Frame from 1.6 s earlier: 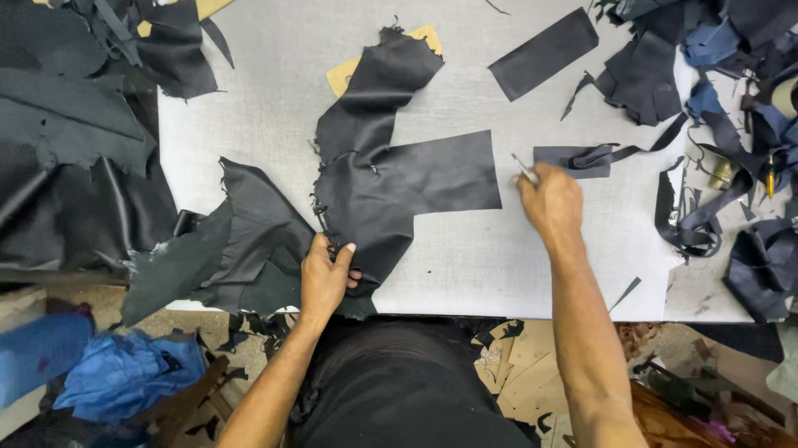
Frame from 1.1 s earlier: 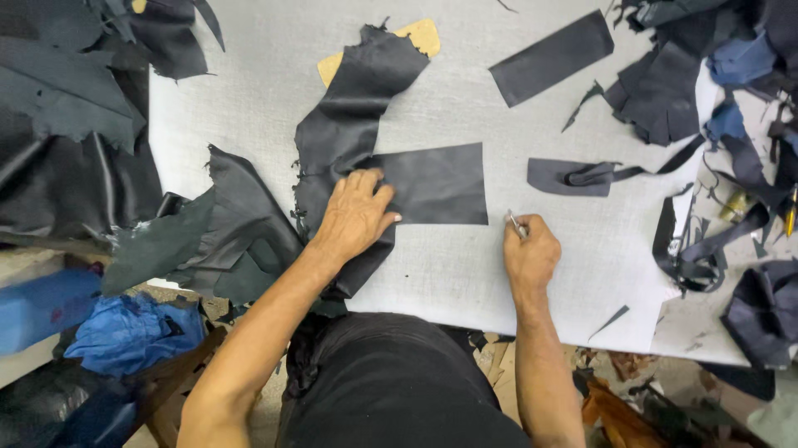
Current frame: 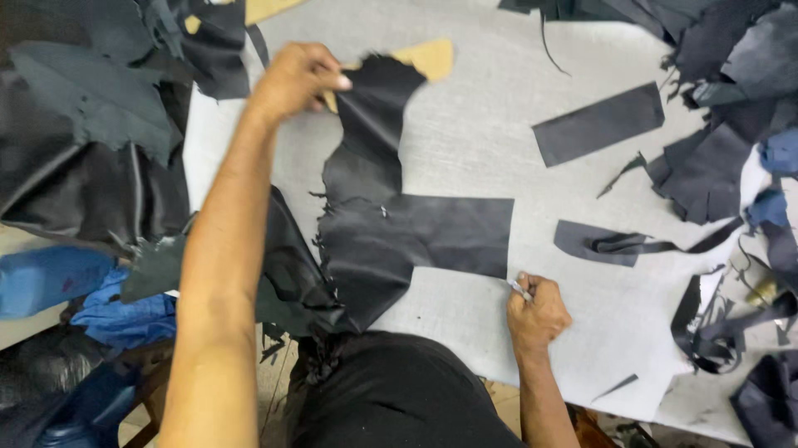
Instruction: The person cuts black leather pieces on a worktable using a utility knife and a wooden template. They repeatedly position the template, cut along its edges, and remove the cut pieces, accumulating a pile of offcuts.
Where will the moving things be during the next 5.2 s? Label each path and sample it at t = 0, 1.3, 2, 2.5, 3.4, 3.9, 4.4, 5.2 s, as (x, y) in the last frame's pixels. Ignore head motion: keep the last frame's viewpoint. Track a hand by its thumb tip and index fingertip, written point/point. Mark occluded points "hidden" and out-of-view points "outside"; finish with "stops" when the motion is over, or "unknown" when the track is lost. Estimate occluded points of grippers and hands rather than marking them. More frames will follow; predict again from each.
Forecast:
silver utility knife: (520, 291) (515, 248) (459, 207) (491, 205) (478, 270) (401, 250) (410, 248) (529, 231)
yellow wooden template: (397, 70) (458, 227) (439, 221) (455, 224) (461, 228) (469, 231) (466, 229) (495, 195)
large ragged black leather piece: (372, 205) (377, 188) stops
left hand: (345, 87)/(337, 78) (469, 291)/(445, 232) (464, 290)/(443, 228) (471, 285)/(458, 232) (453, 224)/(465, 228) (452, 219)/(474, 226) (445, 219)/(476, 223) (450, 219)/(458, 190)
right hand: (523, 280)/(530, 290) (516, 251)/(517, 226) (476, 220)/(463, 202) (514, 225)/(492, 203) (469, 284)/(475, 267) (396, 247)/(401, 239) (423, 268)/(412, 245) (516, 233)/(539, 226)

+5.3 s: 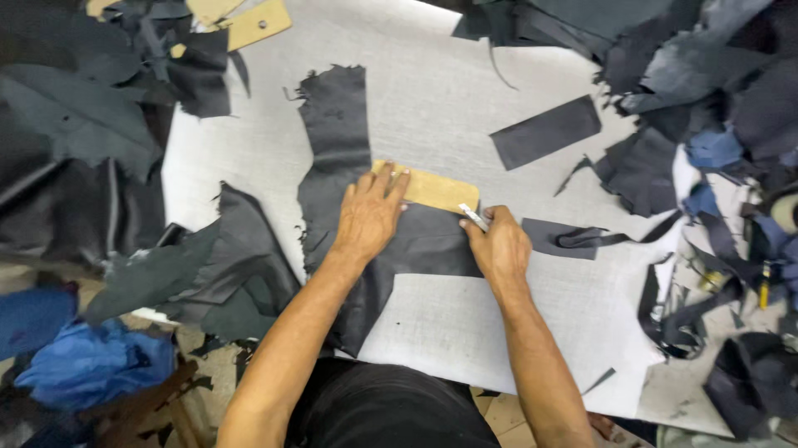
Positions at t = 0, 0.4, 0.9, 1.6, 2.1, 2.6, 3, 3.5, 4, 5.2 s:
silver utility knife: (474, 217) (592, 151) (516, 274) (445, 294) (379, 267) (374, 267) (458, 248) (454, 241) (704, 81) (299, 49)
yellow wooden template: (426, 188) (419, 182) (422, 250) (422, 243) (441, 241) (435, 237) (423, 234) (416, 138) (405, 145) (408, 131)
rectangular black leather strip: hidden (537, 176) (607, 126) (607, 126) (607, 126) (607, 126) (607, 126) (607, 126) hidden hidden
rectangular black leather strip: hidden hidden hidden hidden hidden hidden hidden (415, 244) (616, 135) (616, 135)
left hand: (403, 205)/(403, 170) (394, 198)/(395, 167) (398, 277)/(402, 260) (399, 275)/(401, 257) (416, 233)/(427, 236) (415, 232)/(422, 234) (396, 232)/(412, 231) (387, 169)/(405, 147) (366, 226)/(357, 189) (319, 308)/(313, 316)
right hand: (463, 215)/(480, 209) (602, 165)/(613, 160) (505, 258)/(509, 246) (450, 299)/(459, 272) (376, 273)/(381, 253) (390, 289)/(381, 269) (478, 255)/(455, 243) (460, 240)/(476, 236) (681, 98)/(700, 88) (305, 66)/(318, 56)

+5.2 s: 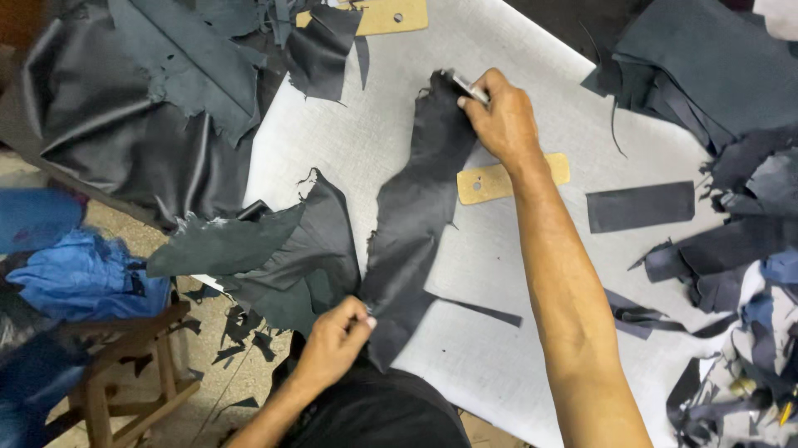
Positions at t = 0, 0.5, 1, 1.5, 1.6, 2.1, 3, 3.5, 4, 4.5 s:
silver utility knife: (469, 87) (618, 411) outside (600, 419) (571, 400) (553, 381) (585, 404) (562, 411) (564, 414) (514, 337)
yellow wooden template: (509, 179) (509, 179) (509, 179) (509, 179) (509, 179) (509, 179) (531, 214) (547, 274) (497, 340) (500, 336)
large ragged black leather piece: (414, 218) (449, 308) (531, 343) (494, 335) (470, 303) (448, 287) (466, 294) (488, 313) (474, 295) (474, 295)
left hand: (366, 319)/(357, 323) (277, 238)/(272, 229) (428, 275)/(430, 249) (378, 253)/(365, 255) (354, 207)/(345, 208) (434, 315)/(448, 267) (490, 250)/(505, 214) (511, 273)/(522, 268) (462, 373)/(480, 344) (468, 402)/(485, 348)
right hand: (466, 103)/(480, 99) (572, 382)/(593, 373) (623, 424)/(629, 433) (577, 403)/(579, 408) (563, 392)/(567, 400) (553, 371)/(559, 376) (584, 386)/(583, 399) (568, 398)/(568, 413) (568, 394)/(570, 409) (525, 359)/(529, 339)

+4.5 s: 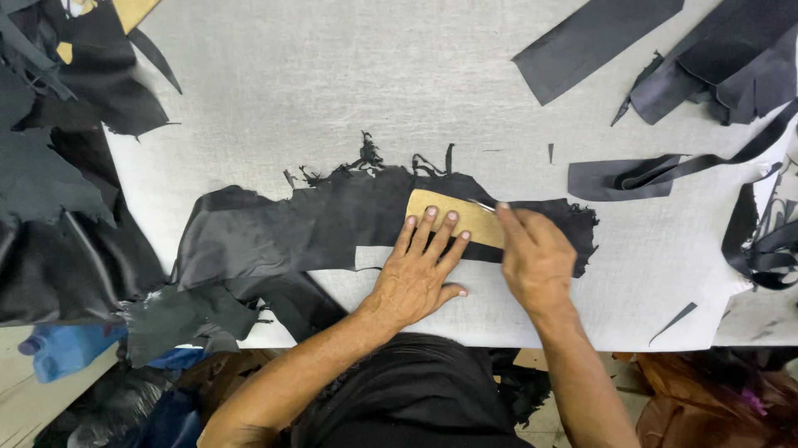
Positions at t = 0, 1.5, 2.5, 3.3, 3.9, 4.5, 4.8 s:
silver utility knife: (489, 208) (515, 303) (425, 259) (577, 258) (446, 217) (750, 129) (511, 211)
yellow wooden template: (464, 220) (470, 221) (483, 224) (512, 214) (448, 93) (476, 85) (418, 22)
large ragged black leather piece: (368, 218) (368, 218) (368, 218) (368, 218) (368, 218) (368, 218) (359, 203)
rectangular black leather strip: hidden hidden hidden hidden (450, 199) outside outside
forked black leather offcut: hidden hidden hidden hidden hidden (462, 238) (449, 228)
frayed black leather scrap: hidden hidden hidden hidden hidden (577, 227) (548, 196)
left hand: (470, 296)/(466, 233) (468, 241)/(506, 219) (481, 208)/(500, 217) (465, 208)/(520, 197) (430, 161)/(433, 105) (423, 123)/(435, 85) (371, 68)/(364, 12)
right hand: (514, 225)/(505, 202) (513, 306)/(522, 287) (439, 275)/(433, 258) (583, 268)/(581, 254) (471, 218)/(468, 205) (704, 126)/(718, 105) (517, 205)/(524, 171)

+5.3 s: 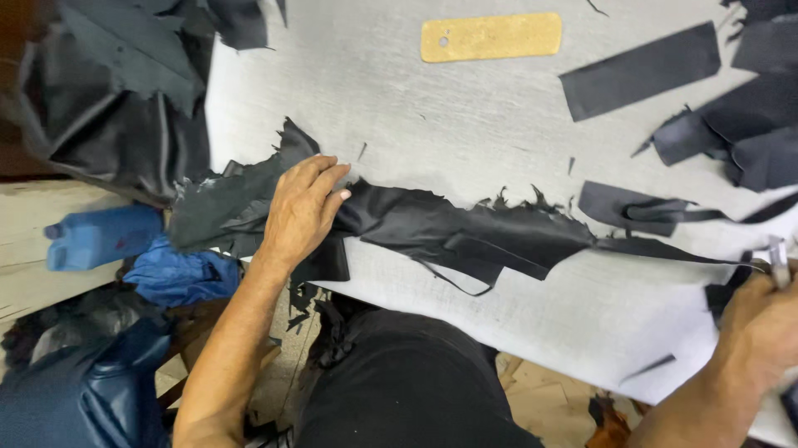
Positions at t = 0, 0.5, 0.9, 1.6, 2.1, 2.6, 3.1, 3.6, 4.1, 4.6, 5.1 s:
silver utility knife: (778, 261) (580, 265) (604, 168) (523, 240) (528, 252) (549, 231) (571, 208) (595, 184) (573, 206) (458, 209) (427, 233)
yellow wooden template: (490, 37) (490, 37) (490, 37) (493, 7) (498, 150) (483, 162) (477, 157) (500, 161) (513, 155) (501, 186) (495, 184)
large ragged black leather piece: (468, 234) (469, 251) (467, 186) (437, 148) stops
forked black leather offcut: (499, 259) (519, 271) stops
frayed black leather scrap: (736, 292) (686, 259) stops
left hand: (344, 196)/(344, 168) (394, 203)/(388, 186) (365, 148)/(358, 142) (450, 68)/(461, 18) (446, 184)/(461, 153) (491, 250)/(486, 183) (480, 245)/(477, 185) (500, 241)/(501, 184) (517, 219)/(549, 169) (515, 174)/(527, 182) (501, 167)/(529, 179)
right hand: (740, 277)/(756, 269) (572, 272)/(602, 255) (603, 178)/(610, 173) (537, 227)/(542, 222) (536, 236)/(542, 237) (541, 243)/(555, 217) (460, 163)/(445, 131) (615, 209)/(609, 184) (569, 216)/(578, 200) (455, 225)/(465, 208) (430, 230)/(434, 212)

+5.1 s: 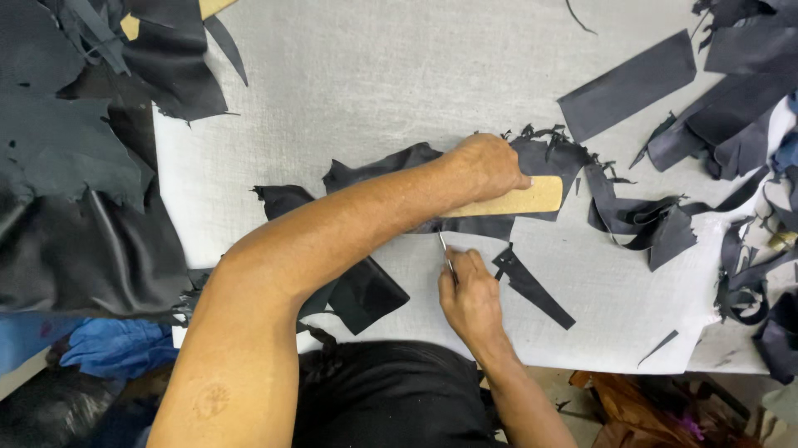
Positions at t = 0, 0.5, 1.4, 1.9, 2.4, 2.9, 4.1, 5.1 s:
silver utility knife: (448, 258) (488, 224) (556, 168) (537, 185) (704, 124) (630, 225) (491, 127) hidden
yellow wooden template: (505, 197) (509, 185) (472, 103) (438, 82) (434, 70) (460, 59) outside outside
large ragged black leather piece: (418, 168) (418, 168) (418, 168) (418, 168) (418, 168) (418, 168) (441, 145) (447, 125)
rectangular black leather strip: hidden hidden (521, 146) (538, 181) (708, 120) hidden outside hidden
frayed black leather scrap: (670, 236) (670, 236) (670, 236) (670, 236) (670, 236) (670, 236) (670, 236) (603, 253)
left hand: (495, 175)/(521, 181) (480, 183)/(523, 173) (469, 135)/(507, 99) (477, 137)/(483, 91) (474, 139)/(476, 87) (503, 95)/(519, 45) (477, 113)/(465, 92) (502, 103)/(502, 77)
right hand: (449, 254)/(449, 236) (473, 221)/(457, 206) (553, 175)/(571, 164) (545, 191)/(557, 176) (700, 143)/(710, 126) (634, 223)/(641, 205) (488, 140)/(495, 119) (586, 351)/(573, 344)

